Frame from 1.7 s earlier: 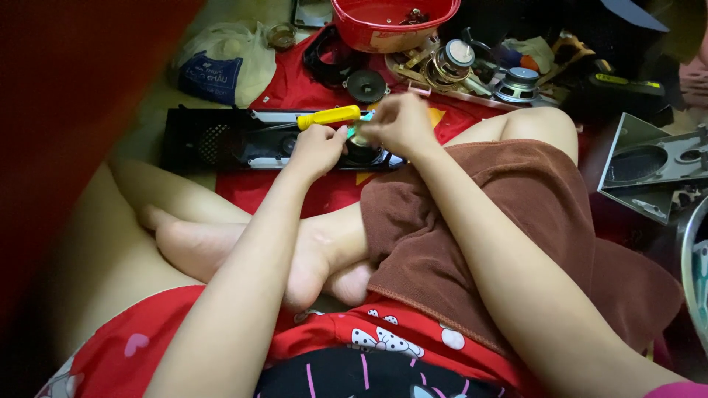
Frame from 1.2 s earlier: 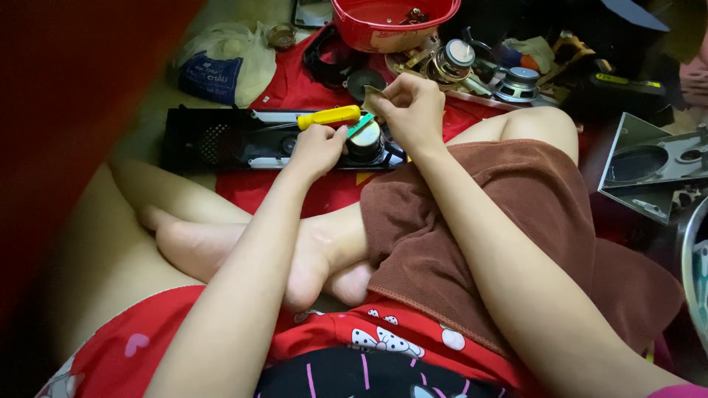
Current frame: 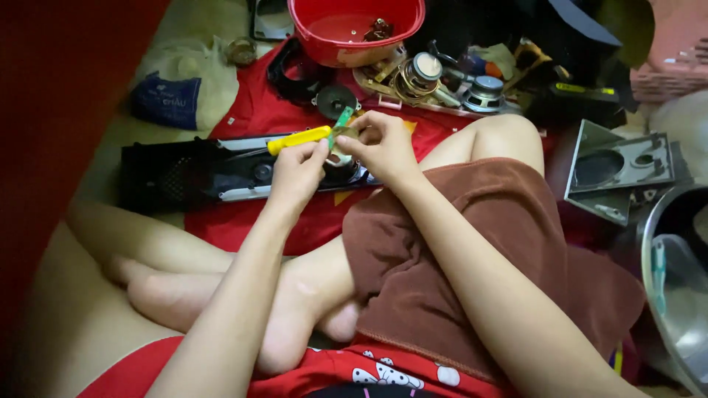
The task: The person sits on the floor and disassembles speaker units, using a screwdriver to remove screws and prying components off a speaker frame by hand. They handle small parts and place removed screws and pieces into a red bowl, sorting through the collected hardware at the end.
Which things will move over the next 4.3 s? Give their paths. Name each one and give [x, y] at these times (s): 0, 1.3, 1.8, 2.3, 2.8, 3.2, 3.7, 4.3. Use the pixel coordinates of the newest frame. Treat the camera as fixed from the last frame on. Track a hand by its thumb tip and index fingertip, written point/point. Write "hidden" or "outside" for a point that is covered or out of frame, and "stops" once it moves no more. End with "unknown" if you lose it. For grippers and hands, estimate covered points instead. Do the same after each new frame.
narrow green and tan circuit board strip: [335, 133] [291, 174] [304, 173] [306, 158] [306, 168] [285, 176] [288, 169] [283, 167]
small brown piece of sandpaper: [346, 135] [334, 159] [336, 134] [291, 134] [306, 128] [282, 145] [290, 136] [306, 124]
left hand: [322, 144]/[334, 162] [256, 171]/[282, 166] [283, 193]/[291, 192] [291, 167]/[306, 179] [308, 175]/[315, 184] [289, 174]/[292, 179] [285, 162]/[289, 167] [295, 174]/[298, 178]
right hand: [341, 142]/[349, 132] [326, 156]/[337, 155] [332, 129]/[343, 129] [284, 131]/[295, 127] [298, 123]/[307, 126] [278, 143]/[279, 140] [284, 133]/[289, 137] [303, 117]/[311, 118]

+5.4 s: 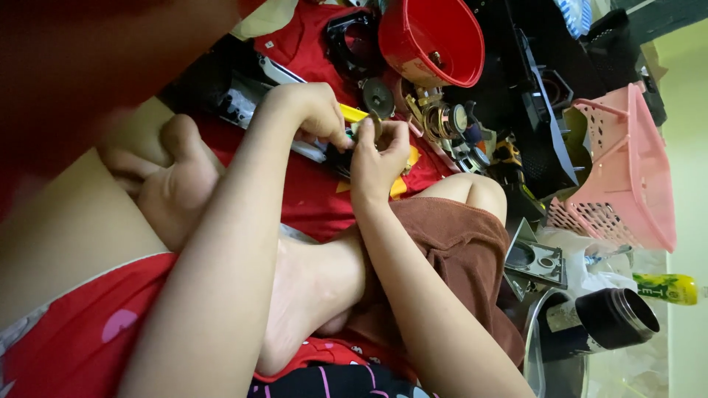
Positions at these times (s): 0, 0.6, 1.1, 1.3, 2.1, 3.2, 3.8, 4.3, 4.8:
small brown piece of sandpaper: [373, 126] [358, 125] [364, 128] [363, 126] [364, 130] [356, 143] [363, 136] [344, 131] [350, 130]
left hand: [341, 150]/[326, 144] [327, 142]/[325, 141] [327, 142]/[327, 138] [326, 143]/[327, 137] [330, 144]/[327, 143] [330, 157]/[336, 163] [331, 151]/[343, 160] [317, 140]/[333, 145] [340, 141]/[341, 150]
right hand: [368, 122]/[372, 127] [356, 119]/[360, 124] [361, 123]/[365, 125] [356, 124]/[360, 126] [361, 127]/[366, 130] [343, 134]/[352, 136] [350, 131]/[359, 132] [340, 128]/[351, 129] [343, 122]/[347, 125]

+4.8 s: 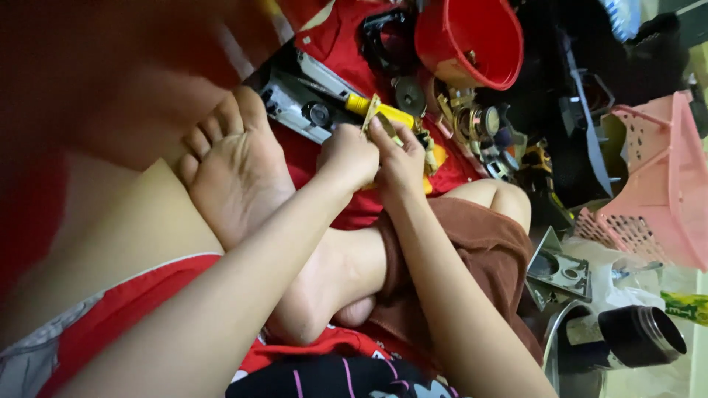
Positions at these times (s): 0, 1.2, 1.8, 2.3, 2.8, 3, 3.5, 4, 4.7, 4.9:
small brown piece of sandpaper: [383, 126] [373, 113] [365, 121] [365, 126] [361, 130] [364, 126] [364, 125] [366, 119] [374, 121] [378, 122]
left hand: [373, 136]/[372, 146] [365, 146]/[365, 142] [366, 150]/[372, 139] [370, 146]/[374, 132] [369, 134]/[370, 122] [364, 135]/[363, 122] [365, 137]/[363, 127] [367, 141]/[365, 136] [365, 145]/[362, 143] [365, 146]/[360, 144]
right hand: [377, 118]/[380, 121] [373, 112]/[376, 111] [365, 119]/[373, 114] [366, 126]/[368, 124] [361, 132]/[365, 130] [362, 128]/[366, 127] [365, 127]/[371, 122] [365, 121]/[370, 114] [372, 119]/[378, 124] [378, 119]/[383, 126]

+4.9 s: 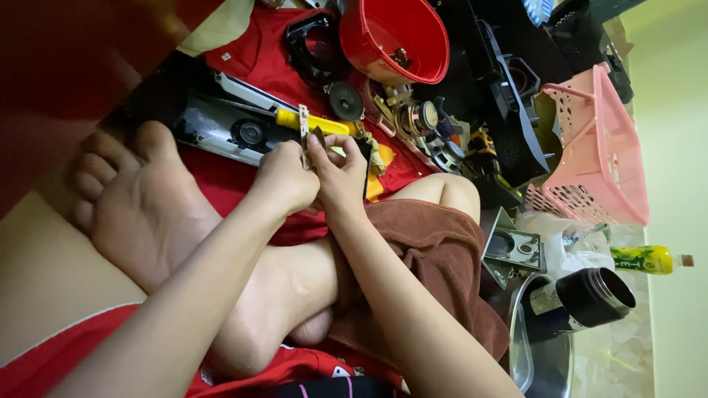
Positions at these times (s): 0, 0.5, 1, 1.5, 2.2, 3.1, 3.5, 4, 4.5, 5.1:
narrow green and tan circuit board strip: [304, 137] [305, 133] [293, 118] [305, 119] [334, 146] [345, 160] [356, 159] [349, 162] stops
small brown piece of sandpaper: [316, 139] [319, 139] [332, 131] [323, 135] [383, 138] [362, 145] [429, 75] [395, 104] [369, 153] [370, 156]
left hand: [306, 166]/[304, 163] [314, 145]/[309, 162] [306, 139]/[293, 124] [316, 139]/[302, 128] [336, 161]/[328, 151] [331, 184]/[333, 163] [324, 187]/[339, 165] [322, 187]/[329, 163] stops
right hand: [315, 137]/[323, 143] [317, 138]/[322, 145] [332, 129]/[340, 136] [318, 134]/[319, 135] [389, 137]/[397, 136] [368, 142]/[370, 134] [440, 78]/[444, 72] [409, 108]/[410, 95] [381, 153]/[375, 141] [378, 161]/[376, 147]

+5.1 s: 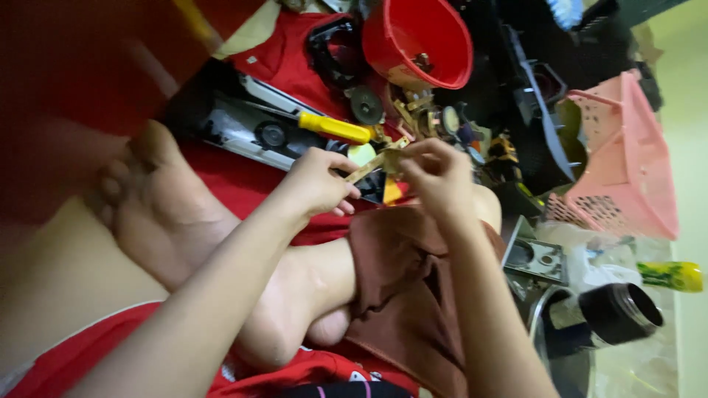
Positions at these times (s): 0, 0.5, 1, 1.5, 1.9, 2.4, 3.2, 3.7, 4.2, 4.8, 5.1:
narrow green and tan circuit board strip: [370, 167] [360, 160] [361, 155] [364, 101] [352, 154] [372, 162] [368, 155] [368, 160] [361, 157] stops
small brown piece of sandpaper: [393, 161] [400, 145] [386, 158] [369, 175] [378, 161] [384, 152] [401, 151] [399, 153] stops
left hand: [347, 186]/[355, 168] [336, 183]/[338, 165] [337, 177]/[339, 156] [345, 137]/[345, 117] [352, 156]/[341, 159] [375, 159]/[363, 164] [379, 164]/[370, 160] [384, 174]/[370, 165] [377, 171]/[363, 163] stops
right hand: [401, 166]/[399, 152] [407, 148]/[408, 142] [395, 164]/[396, 148] [380, 176]/[376, 163] [383, 164]/[386, 153] [387, 149]/[392, 142] [409, 142]/[409, 140] [387, 160]/[392, 151] [387, 161]/[391, 152] [385, 163]/[391, 154] [388, 161]/[397, 154]

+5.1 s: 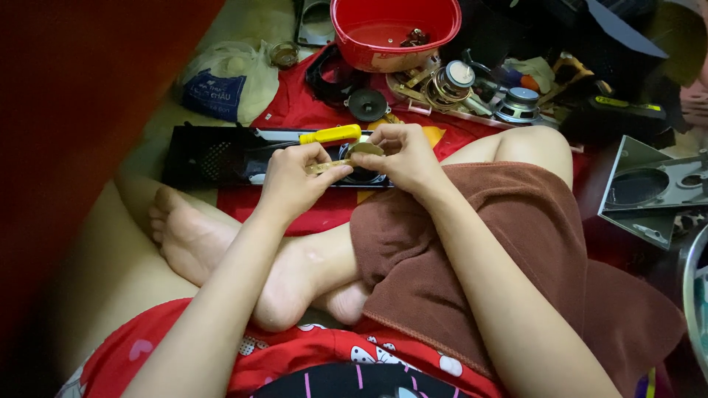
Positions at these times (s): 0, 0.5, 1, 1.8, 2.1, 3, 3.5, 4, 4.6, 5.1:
narrow green and tan circuit board strip: [324, 166] [322, 167] [324, 168] [325, 167] [324, 167] [310, 149] [306, 153] [345, 154] [349, 160] [349, 163]
left hand: [345, 171]/[331, 171] [345, 174]/[331, 173] [345, 174]/[329, 173] [345, 172]/[329, 174] [342, 171]/[329, 173] [329, 143]/[337, 153] [304, 138]/[320, 151] [337, 155]/[345, 163] [343, 168]/[347, 161] [346, 169]/[347, 161]
right hand: [354, 159]/[363, 149] [356, 161]/[362, 153] [358, 165]/[366, 156] [357, 158]/[366, 152] [357, 157]/[366, 151] [347, 159]/[361, 153] [350, 153]/[357, 142] [351, 149]/[363, 122] [354, 156]/[363, 140] [354, 158]/[363, 145]

